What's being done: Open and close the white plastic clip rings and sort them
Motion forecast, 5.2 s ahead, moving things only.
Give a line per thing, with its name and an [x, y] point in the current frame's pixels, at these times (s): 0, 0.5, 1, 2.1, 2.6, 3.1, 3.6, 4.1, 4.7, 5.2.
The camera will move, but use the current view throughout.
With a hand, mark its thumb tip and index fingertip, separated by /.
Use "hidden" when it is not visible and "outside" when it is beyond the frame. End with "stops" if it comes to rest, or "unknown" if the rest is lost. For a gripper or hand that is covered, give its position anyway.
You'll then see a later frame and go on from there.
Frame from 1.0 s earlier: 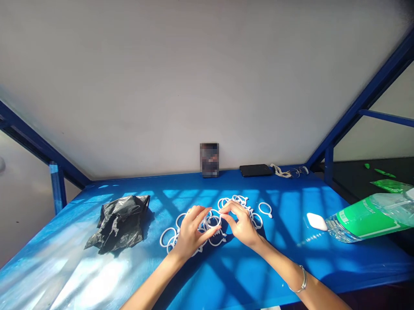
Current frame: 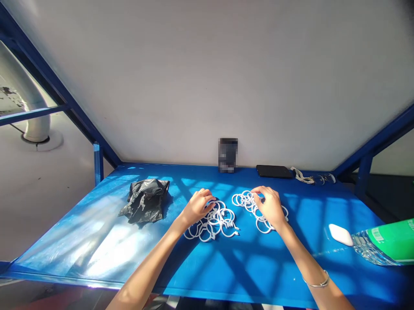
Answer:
white plastic clip ring: hidden [213, 198] [226, 207] [227, 205] [228, 211] [242, 199] [257, 195] hidden hidden hidden
white plastic clip ring: hidden hidden hidden hidden hidden hidden hidden [217, 203] [225, 209] [226, 210]
left hand: [214, 203]/[216, 201] [209, 194]/[209, 198] [222, 203]/[221, 203] [233, 214]/[228, 198] [234, 218]/[226, 210] [223, 203]/[223, 190] [209, 205]/[215, 207] [213, 201]/[215, 205] [224, 201]/[226, 207] [231, 217]/[228, 203]
right hand: [255, 192]/[252, 194] [237, 203]/[237, 201] [234, 208]/[231, 209] [237, 204]/[235, 205] [238, 206]/[237, 210] [246, 197]/[244, 199] [258, 193]/[256, 197] [257, 192]/[255, 196] [232, 210]/[228, 209] [235, 206]/[233, 207]

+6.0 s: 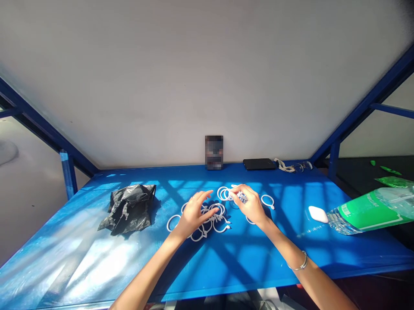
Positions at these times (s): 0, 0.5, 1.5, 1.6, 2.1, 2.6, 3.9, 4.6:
white plastic clip ring: [226, 194] [239, 188] hidden hidden hidden hidden hidden hidden
white plastic clip ring: hidden hidden [208, 193] [207, 191] [214, 194] [216, 200] [217, 205] [219, 200]
left hand: [217, 208]/[214, 192] [216, 213]/[216, 211] [204, 196]/[210, 188] [202, 195]/[208, 185] [213, 202]/[216, 191] [214, 201]/[216, 205] [222, 213]/[218, 200] [223, 212]/[216, 195]
right hand: [232, 193]/[231, 195] [245, 189]/[243, 190] [219, 212]/[214, 200] [218, 214]/[212, 202] [223, 206]/[224, 197] [225, 200]/[222, 199] [225, 202]/[227, 208] [228, 197]/[228, 201]

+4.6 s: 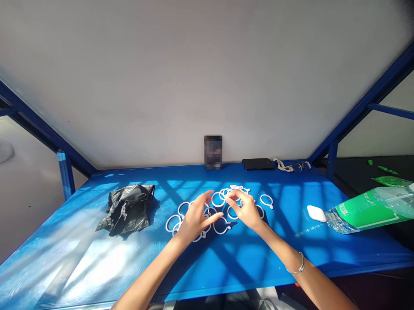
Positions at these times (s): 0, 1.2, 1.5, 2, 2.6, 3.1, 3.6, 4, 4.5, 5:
white plastic clip ring: [221, 226] [220, 207] [219, 205] [218, 202] [216, 208] [215, 204] [237, 190] hidden hidden hidden
left hand: [222, 213]/[215, 195] [221, 211]/[218, 216] [214, 201]/[217, 209] [223, 214]/[219, 194] [223, 214]/[217, 201] [223, 213]/[217, 194] [216, 222]/[214, 219] [213, 200]/[213, 204] [215, 203]/[214, 208] [222, 208]/[219, 213]
right hand: [227, 197]/[227, 201] [230, 202]/[224, 196] [226, 203]/[222, 199] [224, 202]/[224, 202] [225, 203]/[223, 205] [223, 203]/[223, 202] [241, 190]/[238, 194] [234, 191]/[231, 194] [215, 215]/[215, 207] [219, 211]/[220, 212]

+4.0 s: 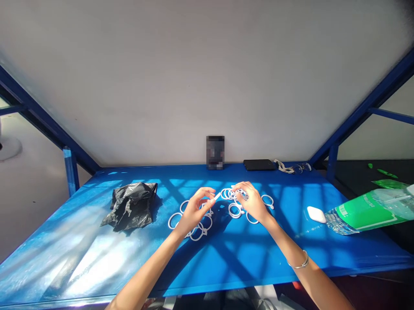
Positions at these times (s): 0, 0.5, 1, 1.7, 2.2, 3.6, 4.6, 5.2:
left hand: [216, 199]/[215, 203] [217, 201]/[216, 207] [225, 206]/[221, 211] [221, 208]/[216, 187] [222, 211]/[220, 194] [199, 198]/[202, 202] [207, 199]/[213, 201] [202, 193]/[204, 196]
right hand: [235, 190]/[233, 194] [217, 213]/[217, 205] [221, 210]/[222, 211] [228, 201]/[223, 199] [227, 202]/[224, 202] [237, 190]/[234, 191] [218, 215]/[212, 194] [214, 220]/[208, 202]

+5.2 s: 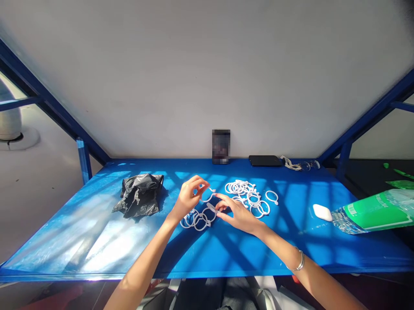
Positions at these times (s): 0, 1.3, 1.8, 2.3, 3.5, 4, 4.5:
white plastic clip ring: [206, 194] [220, 194] [221, 196] [222, 200] hidden hidden hidden
white plastic clip ring: hidden hidden hidden hidden [205, 190] [219, 196] [220, 197]
left hand: [207, 186]/[209, 189] [228, 202]/[223, 189] [225, 204]/[222, 190] [226, 205]/[223, 195] [200, 191]/[203, 187] [219, 196]/[218, 191] [228, 205]/[222, 191]
right hand: [218, 213]/[212, 195] [229, 195]/[227, 195] [230, 195]/[228, 195] [230, 196]/[231, 201] [236, 189]/[235, 188] [226, 199]/[224, 198] [229, 198]/[225, 195]

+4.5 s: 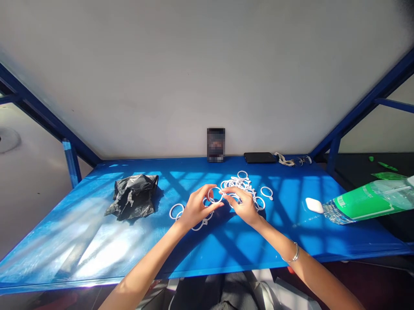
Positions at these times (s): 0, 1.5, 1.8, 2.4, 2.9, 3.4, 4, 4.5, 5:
white plastic clip ring: hidden [211, 199] [211, 192] [217, 192] [217, 195] [217, 196] [238, 181] hidden hidden
left hand: [224, 202]/[217, 188] [205, 195]/[206, 199] [208, 188]/[205, 191] [222, 201]/[217, 181] [224, 204]/[220, 187] [223, 206]/[221, 189] [211, 204]/[212, 200] [208, 191]/[208, 195] [212, 189]/[211, 186]
right hand: [224, 196]/[220, 193] [246, 179]/[244, 183] [229, 188]/[229, 187] [226, 193]/[223, 191] [227, 193]/[223, 193] [227, 193]/[224, 196] [241, 178]/[239, 178] [245, 177]/[242, 182] [220, 201]/[218, 198]

